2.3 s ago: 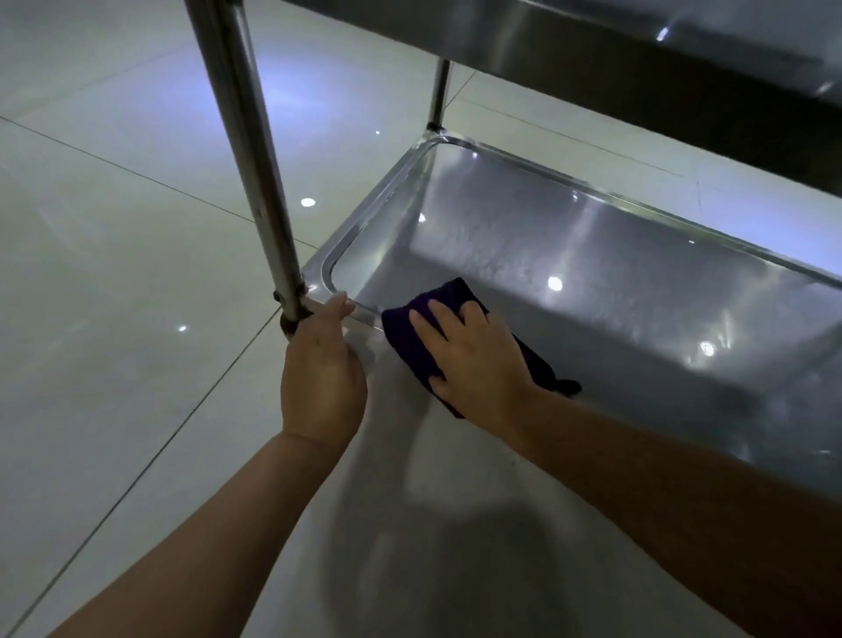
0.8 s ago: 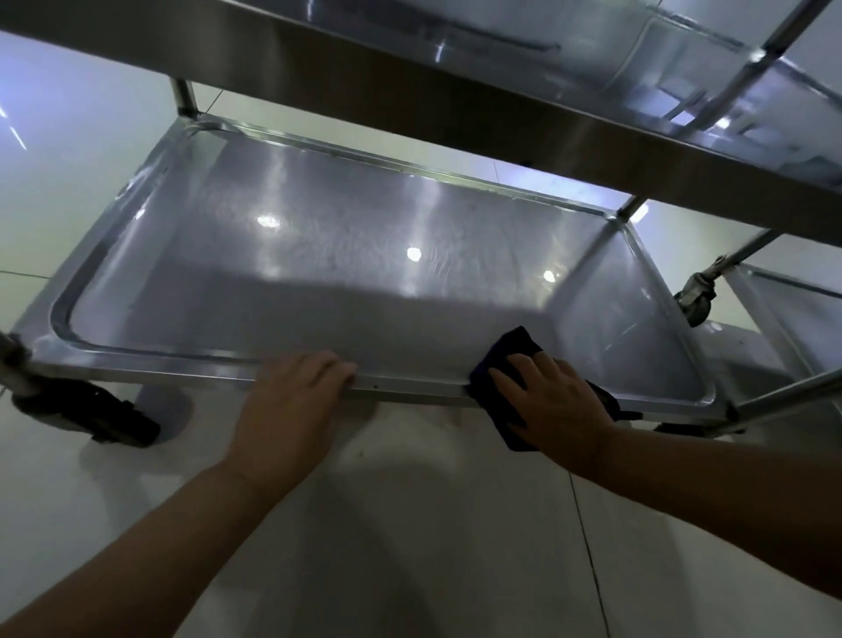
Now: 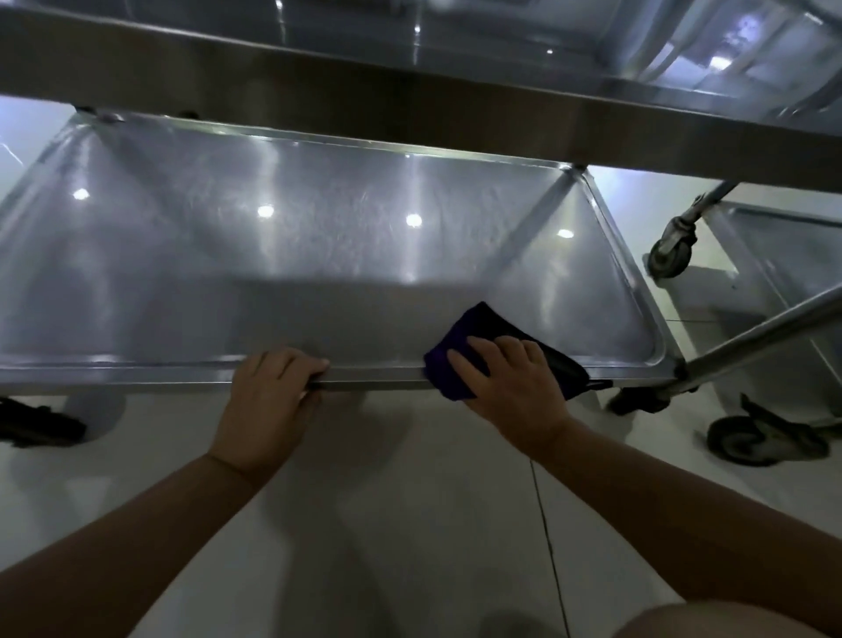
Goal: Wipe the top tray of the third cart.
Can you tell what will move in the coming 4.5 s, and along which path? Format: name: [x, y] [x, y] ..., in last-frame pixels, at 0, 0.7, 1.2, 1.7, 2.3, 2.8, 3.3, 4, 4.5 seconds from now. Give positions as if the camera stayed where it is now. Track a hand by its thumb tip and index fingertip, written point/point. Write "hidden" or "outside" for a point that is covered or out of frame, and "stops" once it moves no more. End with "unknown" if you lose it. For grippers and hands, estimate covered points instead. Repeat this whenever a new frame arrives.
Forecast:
purple cleaning cloth: [497, 355] [531, 370] [618, 373] [611, 319] [476, 330] [569, 275] [421, 317] [316, 291] [402, 246]
left hand: [317, 388]/[318, 368] [407, 400]/[422, 364] [414, 387]/[426, 362] [411, 381]/[423, 360] [389, 382]/[408, 359] [393, 376]/[407, 360] [320, 381]/[329, 362] [208, 373]/[213, 358] [123, 373]/[108, 353]
right hand: [465, 393]/[459, 347] [489, 401]/[494, 351] [600, 381]/[600, 350] [571, 299]/[580, 265] [430, 341]/[410, 293] [529, 261]/[534, 227] [392, 338]/[361, 293] [268, 292]/[261, 244] [370, 234]/[374, 206]

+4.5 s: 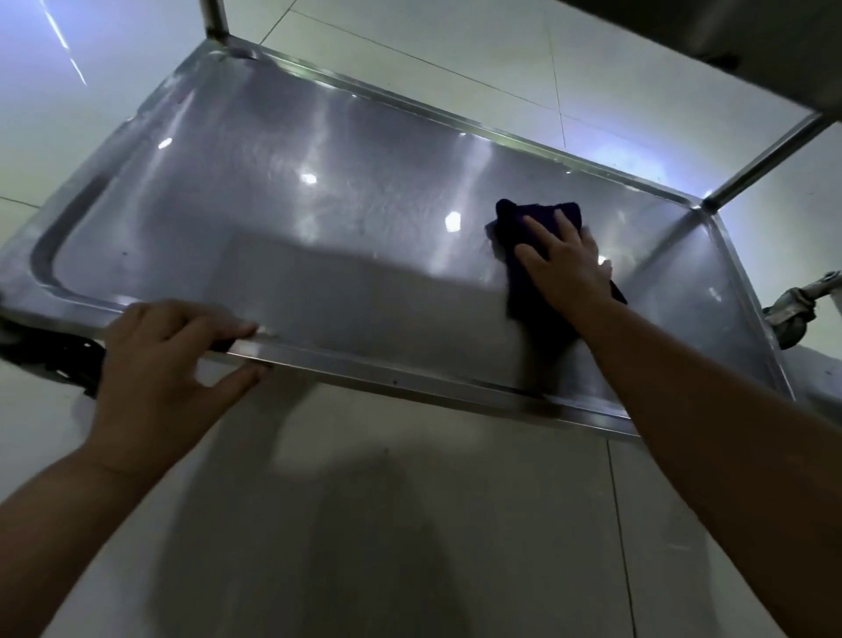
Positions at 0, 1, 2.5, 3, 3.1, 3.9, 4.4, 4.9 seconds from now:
purple cleaning cloth: [550, 270] [495, 286] [297, 168] [115, 249] [119, 243] [250, 164] [284, 216] [484, 301]
left hand: [264, 357]/[245, 328] [262, 362]/[246, 343] [112, 327]/[110, 309] [112, 324]/[104, 307] [115, 327]/[101, 304] [119, 325]/[103, 302] [118, 335]/[110, 315] [115, 334]/[106, 318]
right hand: [520, 249]/[526, 219] [457, 255]/[468, 219] [262, 148]/[258, 121] [73, 278]/[24, 249] [73, 258]/[26, 233] [198, 147]/[198, 110] [232, 203]/[240, 160] [446, 272]/[465, 235]

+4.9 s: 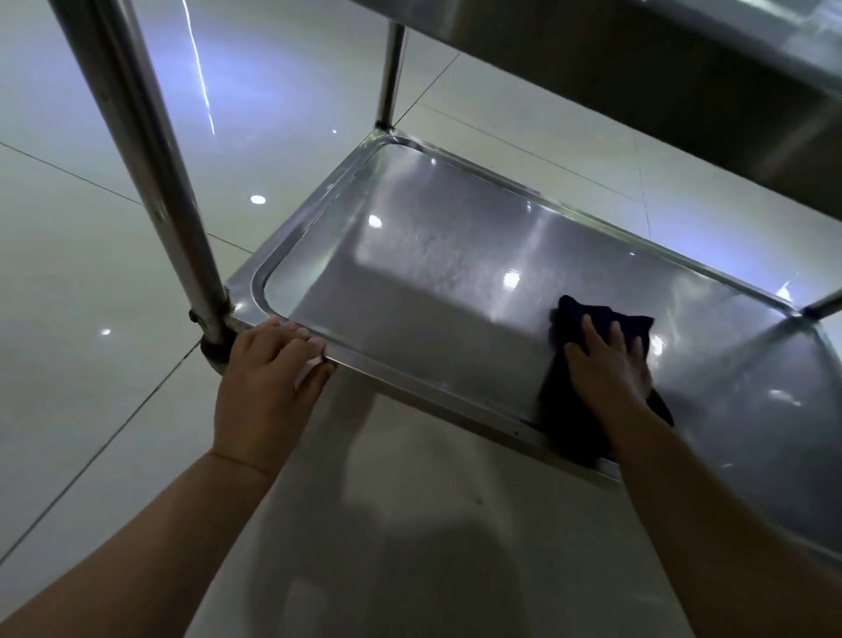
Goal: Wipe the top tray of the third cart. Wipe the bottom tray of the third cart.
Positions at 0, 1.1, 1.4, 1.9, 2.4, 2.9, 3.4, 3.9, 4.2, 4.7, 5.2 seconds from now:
purple cleaning cloth: [603, 375] [649, 471] [800, 530] outside outside hidden hidden hidden hidden hidden hidden
left hand: [322, 358]/[313, 344] [505, 420]/[512, 387] [608, 500]/[669, 467] [780, 558]/[821, 539] outside unknown
right hand: [570, 344]/[587, 314] [652, 544]/[633, 446] [774, 588]/[776, 504] outside outside unknown

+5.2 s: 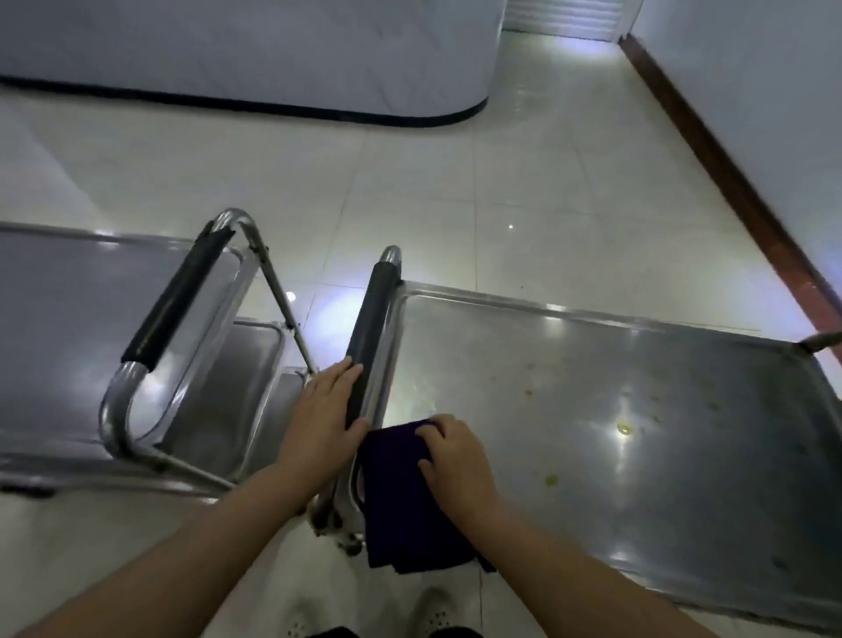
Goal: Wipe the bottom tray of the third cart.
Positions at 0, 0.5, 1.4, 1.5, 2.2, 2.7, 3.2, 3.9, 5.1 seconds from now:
purple cleaning cloth: [414, 497] [416, 497] [422, 360] [423, 342] [450, 385] [462, 513] [498, 382] [518, 380] [572, 422]
left hand: [366, 413]/[358, 359] [356, 394]/[344, 353] [374, 373]/[377, 354] [377, 372]/[378, 364] [378, 391]/[385, 368] [387, 405]/[386, 362] [362, 420]/[375, 385] [365, 418]/[373, 386] [527, 521]/[496, 434]
right hand: [422, 460]/[416, 434] [379, 522]/[378, 481] [389, 365]/[386, 332] [394, 346]/[389, 316] [416, 383]/[423, 349] [427, 531]/[425, 483] [470, 386]/[468, 350] [488, 377]/[496, 344] [542, 426]/[540, 383]

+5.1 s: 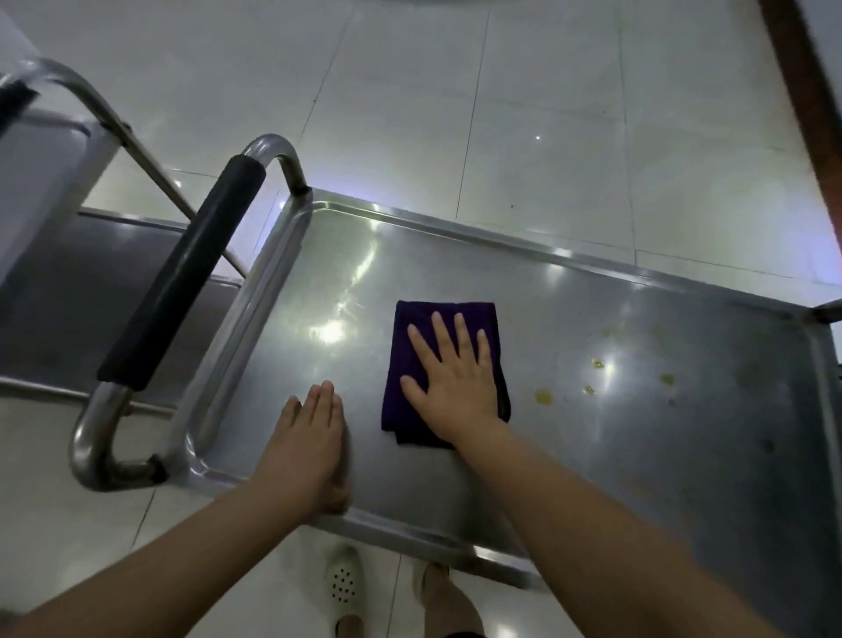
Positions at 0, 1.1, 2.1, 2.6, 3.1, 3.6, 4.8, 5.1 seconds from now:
purple cleaning cloth: [445, 372] [452, 468] [535, 331] [553, 312] [542, 500] [557, 566] [636, 345] [635, 458]
left hand: [352, 485]/[336, 380] [341, 514]/[327, 399] [417, 522]/[398, 409] [435, 523]/[396, 410] [422, 551]/[384, 430] [493, 517]/[522, 436] [518, 511]/[521, 409] [518, 517]/[522, 415]
right hand: [404, 374]/[416, 322] [412, 470]/[430, 413] [499, 330]/[518, 286] [515, 311]/[535, 268] [497, 500]/[521, 441] [516, 577]/[539, 509] [592, 329]/[625, 286] [586, 439]/[617, 384]

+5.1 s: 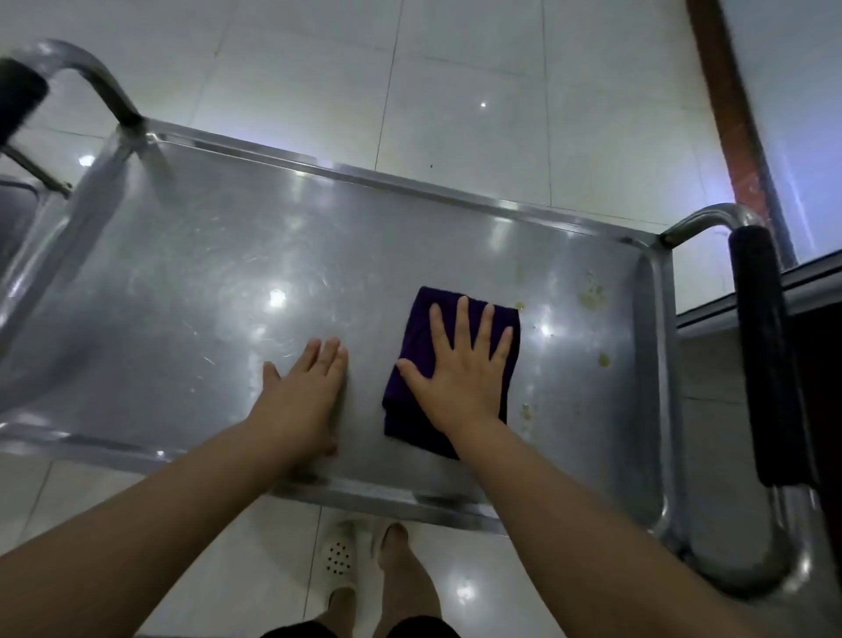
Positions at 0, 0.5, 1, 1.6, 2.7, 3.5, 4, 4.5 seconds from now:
purple cleaning cloth: [453, 371] [462, 483] [487, 382] [524, 244] [542, 486] [582, 264] [606, 374] [604, 512]
left hand: [337, 439]/[342, 338] [337, 453]/[342, 345] [401, 425]/[394, 332] [415, 410]/[415, 327] [426, 440]/[422, 343] [431, 421]/[426, 329] [441, 429]/[437, 337] [468, 441]/[482, 360]
right hand: [401, 356]/[439, 302] [430, 482]/[444, 430] [459, 365]/[464, 318] [498, 232]/[500, 194] [513, 487]/[521, 429] [558, 250]/[564, 213] [582, 360]/[586, 318] [580, 513]/[583, 456]

